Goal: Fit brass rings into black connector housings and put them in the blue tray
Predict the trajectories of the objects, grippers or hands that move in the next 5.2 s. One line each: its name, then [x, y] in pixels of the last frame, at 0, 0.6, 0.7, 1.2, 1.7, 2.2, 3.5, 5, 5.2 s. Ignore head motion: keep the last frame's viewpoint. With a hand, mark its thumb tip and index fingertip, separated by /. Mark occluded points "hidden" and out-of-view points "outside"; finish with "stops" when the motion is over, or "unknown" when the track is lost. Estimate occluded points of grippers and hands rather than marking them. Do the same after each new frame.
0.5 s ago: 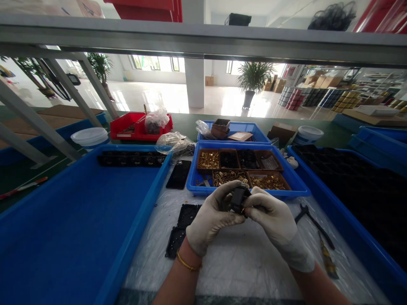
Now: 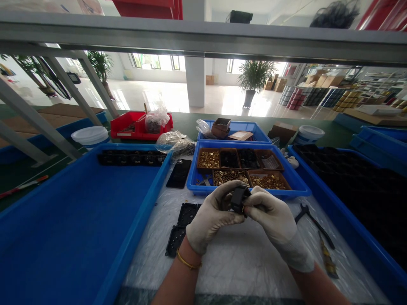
black connector housing: [239, 199] [237, 195] [237, 195] [237, 195] [234, 204] [232, 205] [227, 196] [237, 196] [237, 196]
small brass ring piece: [244, 211] hidden hidden hidden [231, 199] [229, 198] [222, 191] hidden hidden
left hand: [248, 223]/[239, 184] [241, 205]/[234, 179] [239, 203]/[234, 179] [238, 198]/[236, 182] [231, 189]/[238, 192] [228, 188]/[235, 191] [220, 185]/[228, 185] [234, 199]/[235, 182] [235, 200]/[235, 182]
right hand: [243, 208]/[246, 211] [247, 200]/[243, 200] [249, 203]/[241, 196] [250, 205]/[243, 202] [244, 202]/[237, 192] [243, 202]/[237, 194] [257, 180]/[252, 177] [238, 206]/[236, 206] [239, 206]/[238, 207]

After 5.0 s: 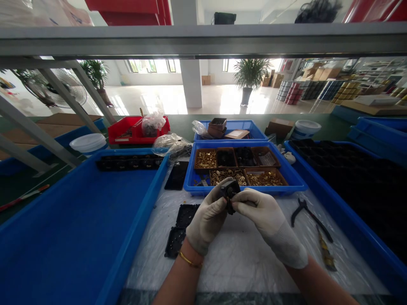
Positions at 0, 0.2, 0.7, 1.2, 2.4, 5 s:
black connector housing: [231, 195] [231, 195] [231, 194] [230, 193] [229, 200] [133, 180]
left hand: [227, 198]/[229, 182] [228, 199]/[229, 181] [229, 198]/[229, 182] [223, 192]/[227, 185] [222, 188]/[228, 188] [138, 173]/[136, 177]
right hand: [233, 204]/[231, 204] [233, 204]/[233, 205] [232, 203]/[231, 205] [236, 202]/[230, 200] [237, 200]/[230, 189] unknown

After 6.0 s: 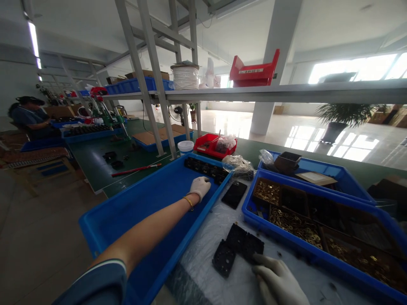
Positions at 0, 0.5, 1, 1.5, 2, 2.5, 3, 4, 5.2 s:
black connector housing: [252, 248] [260, 255] [306, 275] [315, 271] [309, 265] [306, 258] [314, 262] [313, 267] [303, 254]
left hand: [213, 182]/[210, 181] [206, 225]/[203, 214] [297, 248]/[316, 261] [307, 247]/[319, 258] [300, 243]/[311, 249] [292, 233]/[311, 248] [300, 239]/[317, 253] [309, 247]/[324, 257] [284, 228]/[310, 246]

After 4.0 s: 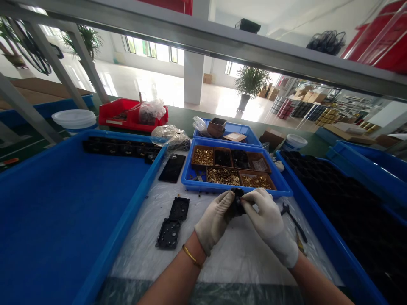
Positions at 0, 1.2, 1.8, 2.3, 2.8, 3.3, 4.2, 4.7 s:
black connector housing: [236, 202] [231, 196] [230, 197] [231, 198] [227, 200] [228, 202] [228, 195] [226, 193]
left hand: [233, 192]/[242, 193] [217, 184]/[234, 189] [223, 184]/[231, 186] [220, 184]/[235, 190] [223, 190]/[240, 196] [227, 195]/[240, 201] [218, 182]/[228, 187] [215, 181]/[226, 183]
right hand: [244, 199]/[243, 203] [242, 166]/[240, 167] [231, 190]/[230, 193] [238, 183]/[234, 186] [248, 177]/[244, 179] [247, 179]/[244, 180] [220, 160]/[224, 157] [224, 157]/[225, 158]

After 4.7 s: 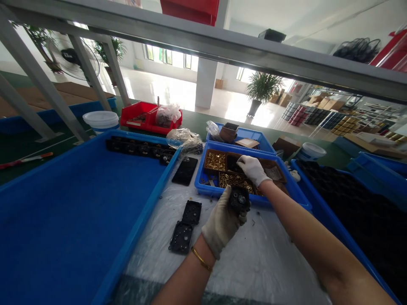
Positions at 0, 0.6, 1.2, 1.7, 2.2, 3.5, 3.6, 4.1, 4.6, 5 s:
left hand: [229, 187]/[240, 190] [239, 193]/[244, 191] [240, 194]/[245, 198] [238, 190]/[246, 193] [236, 190]/[243, 191] [230, 186]/[241, 185] [230, 186]/[241, 185] [228, 186]/[240, 184] [229, 184]/[238, 183] [223, 183]/[232, 181]
right hand: [238, 163]/[238, 164] [249, 195]/[248, 197] [248, 202]/[243, 201] [253, 203]/[247, 201] [249, 201]/[243, 196] [222, 162]/[218, 165] [221, 162]/[218, 164] [214, 168]/[218, 165] [213, 165]/[217, 162] [225, 160]/[224, 162]

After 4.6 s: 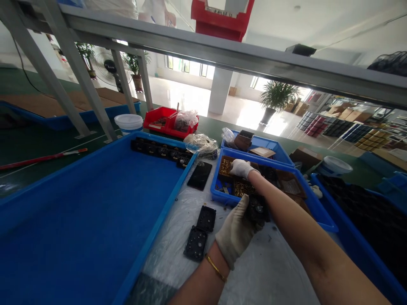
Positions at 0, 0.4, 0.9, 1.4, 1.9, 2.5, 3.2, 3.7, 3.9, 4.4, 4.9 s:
black connector housing: [258, 208] [250, 205] [247, 209] [248, 213] [250, 214] [239, 199] [243, 198] [265, 209] [267, 211] stops
left hand: [247, 194]/[256, 193] [241, 191]/[249, 191] [239, 193]/[252, 193] [244, 193]/[256, 193] [247, 194]/[256, 196] [229, 188]/[243, 191] [232, 186]/[244, 188] [266, 217]/[261, 193] [271, 221]/[264, 195] [275, 226]/[267, 197] [278, 230]/[267, 198]
right hand: [227, 171]/[231, 168] [241, 168]/[240, 170] [254, 206]/[252, 209] [253, 208]/[250, 211] [253, 208]/[251, 212] [266, 192]/[260, 189] [258, 189]/[256, 188] [272, 216]/[268, 215] [269, 220]/[265, 219] [270, 222]/[267, 221] [268, 220]/[272, 225]

